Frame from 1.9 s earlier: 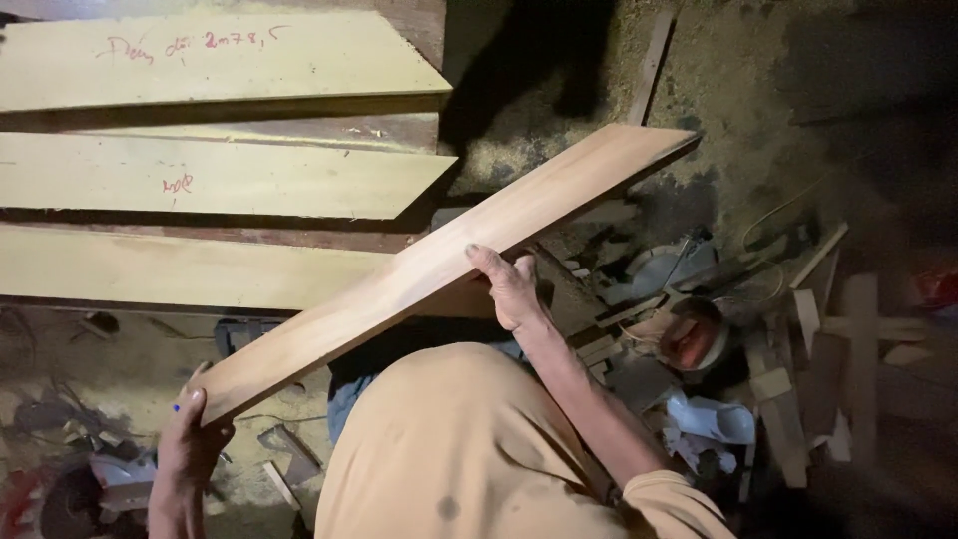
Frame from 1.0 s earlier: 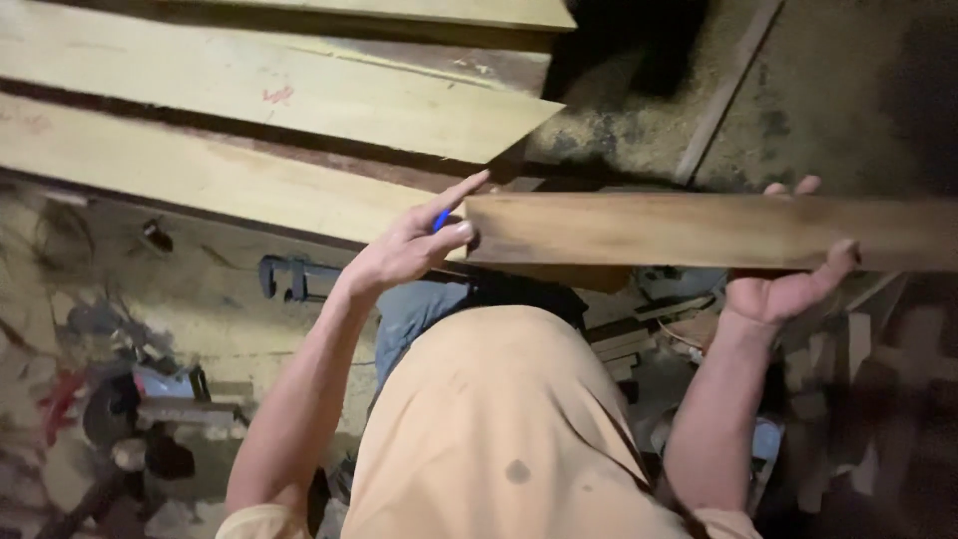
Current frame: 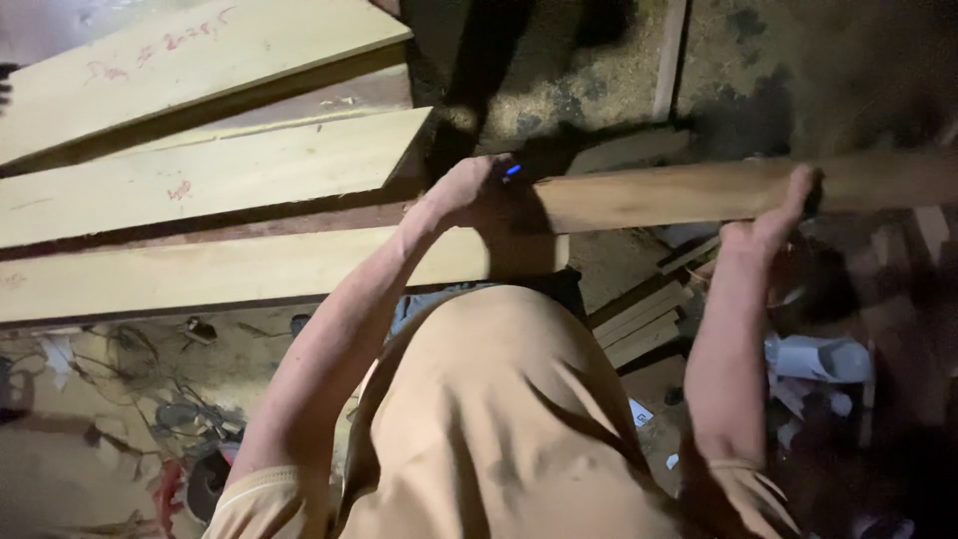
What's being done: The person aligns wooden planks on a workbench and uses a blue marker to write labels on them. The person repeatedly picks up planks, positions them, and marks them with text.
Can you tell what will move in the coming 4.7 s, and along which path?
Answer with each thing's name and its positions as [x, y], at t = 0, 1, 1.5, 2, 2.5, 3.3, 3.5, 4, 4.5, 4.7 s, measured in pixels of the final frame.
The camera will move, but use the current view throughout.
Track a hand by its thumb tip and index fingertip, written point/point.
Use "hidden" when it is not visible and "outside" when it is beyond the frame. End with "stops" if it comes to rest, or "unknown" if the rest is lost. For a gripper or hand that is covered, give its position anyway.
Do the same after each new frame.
brown mitred plank with dark-stained end: [745, 192] [741, 177] [746, 180] [738, 182] [724, 192] [714, 190] stops
blue pen: [510, 174] [505, 184] [510, 177] [505, 177] [417, 203] [427, 186] [438, 201] [461, 210] stops
left hand: [496, 183]/[511, 168] [519, 229]/[517, 187] [504, 216]/[518, 186] [512, 213]/[521, 167] [428, 196]/[436, 170] [421, 176]/[420, 177] [436, 194]/[434, 196] [442, 192]/[446, 206] [441, 189]/[447, 201] [447, 196]/[452, 205]
right hand: [808, 172]/[788, 164] [783, 152]/[771, 171] [789, 152]/[783, 213] [776, 162]/[790, 230] [772, 167]/[774, 180] [772, 167]/[779, 170] stops

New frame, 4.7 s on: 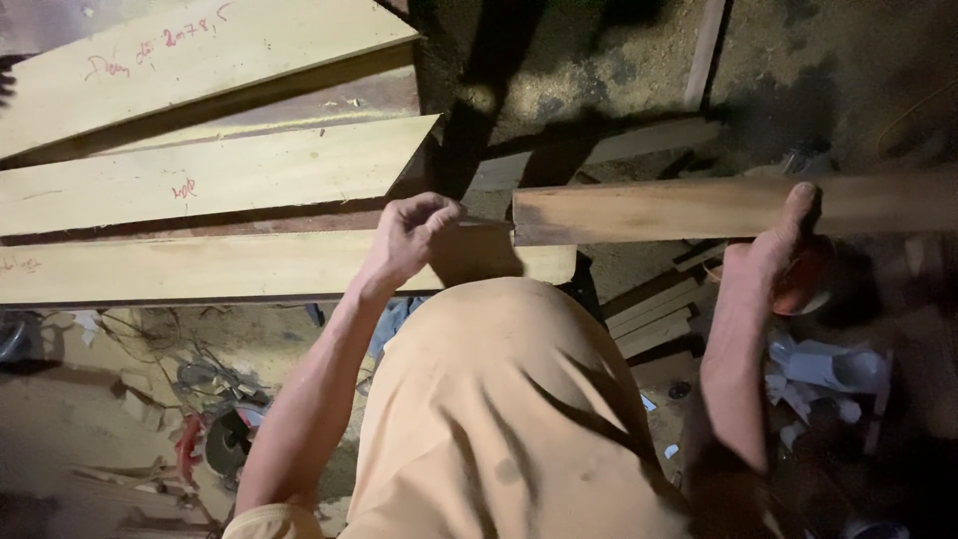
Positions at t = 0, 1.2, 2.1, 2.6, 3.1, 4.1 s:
brown mitred plank with dark-stained end: [742, 208] [744, 206] [747, 205] [766, 203] [789, 220] [414, 232]
blue pen: [465, 220] [430, 242] [446, 219] [433, 239] [414, 309] [138, 355]
left hand: [455, 207]/[460, 216] [442, 245]/[448, 243] [450, 207]/[461, 220] [410, 223]/[435, 238] [389, 293]/[412, 302] [115, 339]/[145, 347]
right hand: [807, 189]/[808, 189] [812, 189]/[803, 197] [809, 187]/[798, 195] [834, 183]/[821, 199] [931, 193]/[933, 196] [435, 245]/[438, 244]

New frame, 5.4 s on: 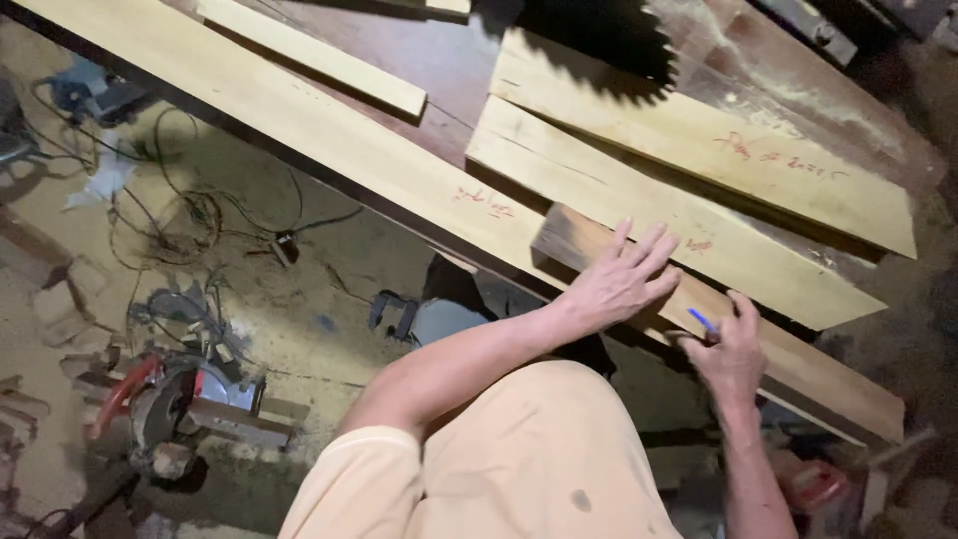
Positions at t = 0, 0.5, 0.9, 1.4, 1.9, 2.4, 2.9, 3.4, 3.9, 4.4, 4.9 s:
brown mitred plank with dark-stained end: [716, 322] [686, 315] [666, 304] [676, 337] [654, 323] [641, 310] [633, 307] stops
blue pen: [705, 323] [684, 333] [662, 327] [639, 325] [617, 313] [605, 308] [539, 321] [576, 316] [584, 326] [581, 330] [604, 336]
short thin pale wood strip: [314, 57] [314, 57] [314, 57] [314, 57] [307, 54] [383, 167] [438, 220] [469, 212] [476, 214] [485, 216] [393, 97]
left hand: [655, 284]/[672, 271] [602, 262]/[617, 261] [573, 246]/[585, 240] [311, 114]/[302, 36] [305, 72]/[306, 29] [353, 164]/[379, 160] [410, 180]/[410, 177] [426, 152]/[428, 159] [433, 155]/[438, 159] [434, 192]/[440, 179] [304, 93]/[315, 81]
right hand: [678, 338]/[719, 340] [663, 330]/[688, 338] [641, 324]/[661, 334] [617, 325]/[637, 341] [601, 310]/[619, 326] [575, 289]/[594, 301] [530, 277]/[548, 316] [565, 272]/[576, 313] [578, 286]/[576, 309] [572, 288]/[578, 324] [594, 295]/[599, 327]

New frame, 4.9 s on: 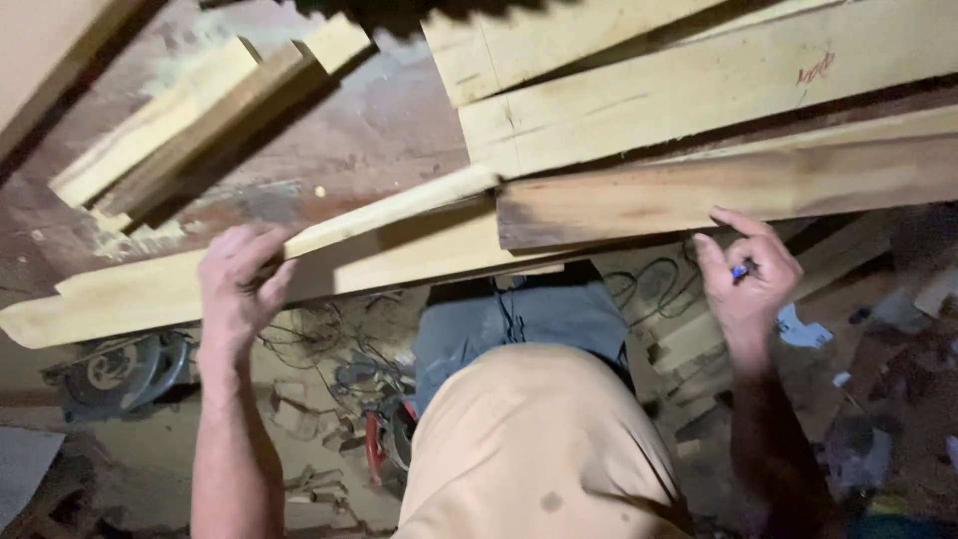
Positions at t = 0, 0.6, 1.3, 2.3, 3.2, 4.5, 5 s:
blue pen: [741, 273] [785, 194] [861, 161] hidden [846, 232] hidden [632, 290]
short thin pale wood strip: [367, 219] [285, 163] [285, 163] [285, 163] [285, 163] [292, 185] [499, 244]
wide pale mitred plank with short red label: [763, 78] [763, 78] [795, 60] [748, 236] [709, 226] hidden [754, 80]
left hand: [298, 255]/[296, 233] [229, 135]/[185, 93] [459, 89]/[464, 124] [482, 237]/[536, 182] [459, 266]/[454, 228] [312, 216]/[282, 171] [500, 262]/[492, 238]
right hand: [700, 229]/[729, 265] [762, 174]/[771, 185] [822, 140]/[825, 132] unknown

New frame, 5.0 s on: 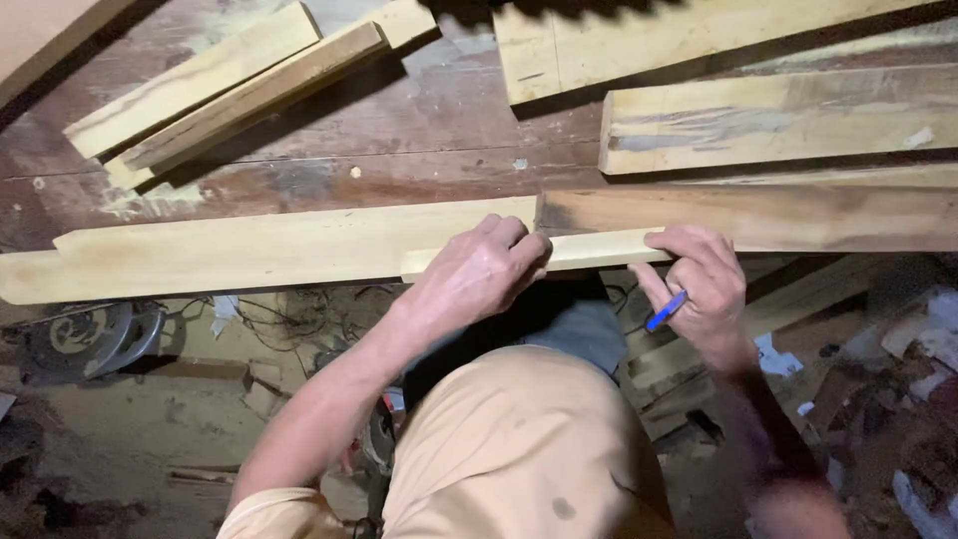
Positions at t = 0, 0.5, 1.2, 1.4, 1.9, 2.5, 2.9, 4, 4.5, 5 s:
blue pen: [668, 310] [674, 309] [695, 300] [695, 302] [692, 305] [688, 303] [672, 296] [861, 319] [775, 294] [711, 273]
short thin pale wood strip: [551, 253] [539, 251] [542, 236] [543, 237] [544, 238] [546, 238] [558, 246] [576, 248] stops
left hand: [543, 270]/[538, 246] [486, 250]/[489, 248] [483, 235]/[491, 234] [476, 230]/[488, 234] [523, 257]/[495, 227] [520, 256]/[503, 226] [515, 264]/[503, 234] [528, 260]/[505, 228] [519, 259]/[500, 230] [512, 260]/[500, 234]
right hand: [634, 258]/[679, 297] [651, 273]/[676, 275] [657, 242]/[674, 239] [653, 243]/[671, 241] [648, 253]/[673, 241] [658, 253]/[672, 245] [648, 257]/[672, 271] [846, 307]/[801, 298] [750, 240]/[744, 236] [696, 252]/[692, 238]

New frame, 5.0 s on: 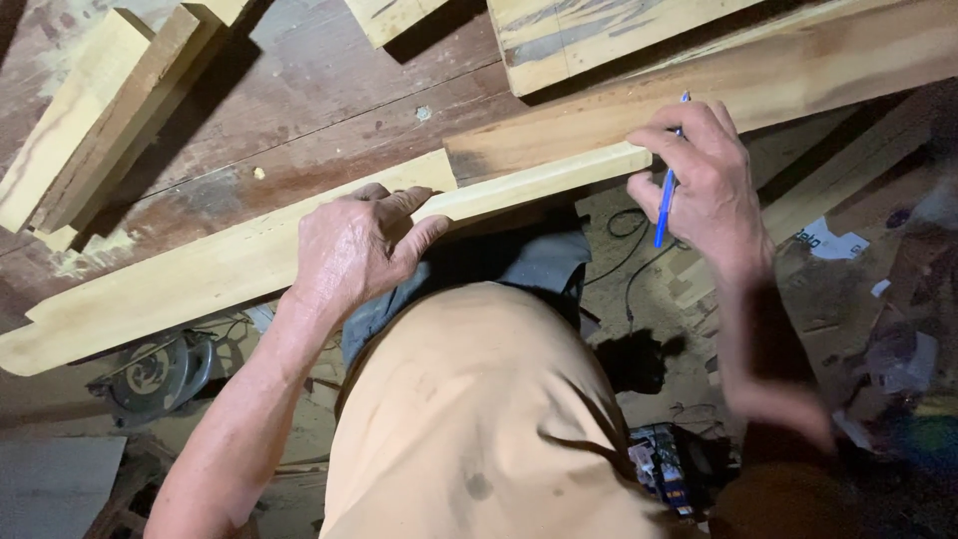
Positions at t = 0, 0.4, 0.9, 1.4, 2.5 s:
blue pen: [669, 180] [665, 179] [666, 180] [764, 176] [511, 152]
short thin pale wood strip: [498, 193] [498, 193] [501, 193] [492, 194] [470, 193]
right hand: [649, 160]/[636, 145] [638, 166]/[635, 138] [642, 168]/[636, 139] [711, 172]/[674, 132] [486, 162]/[473, 168]

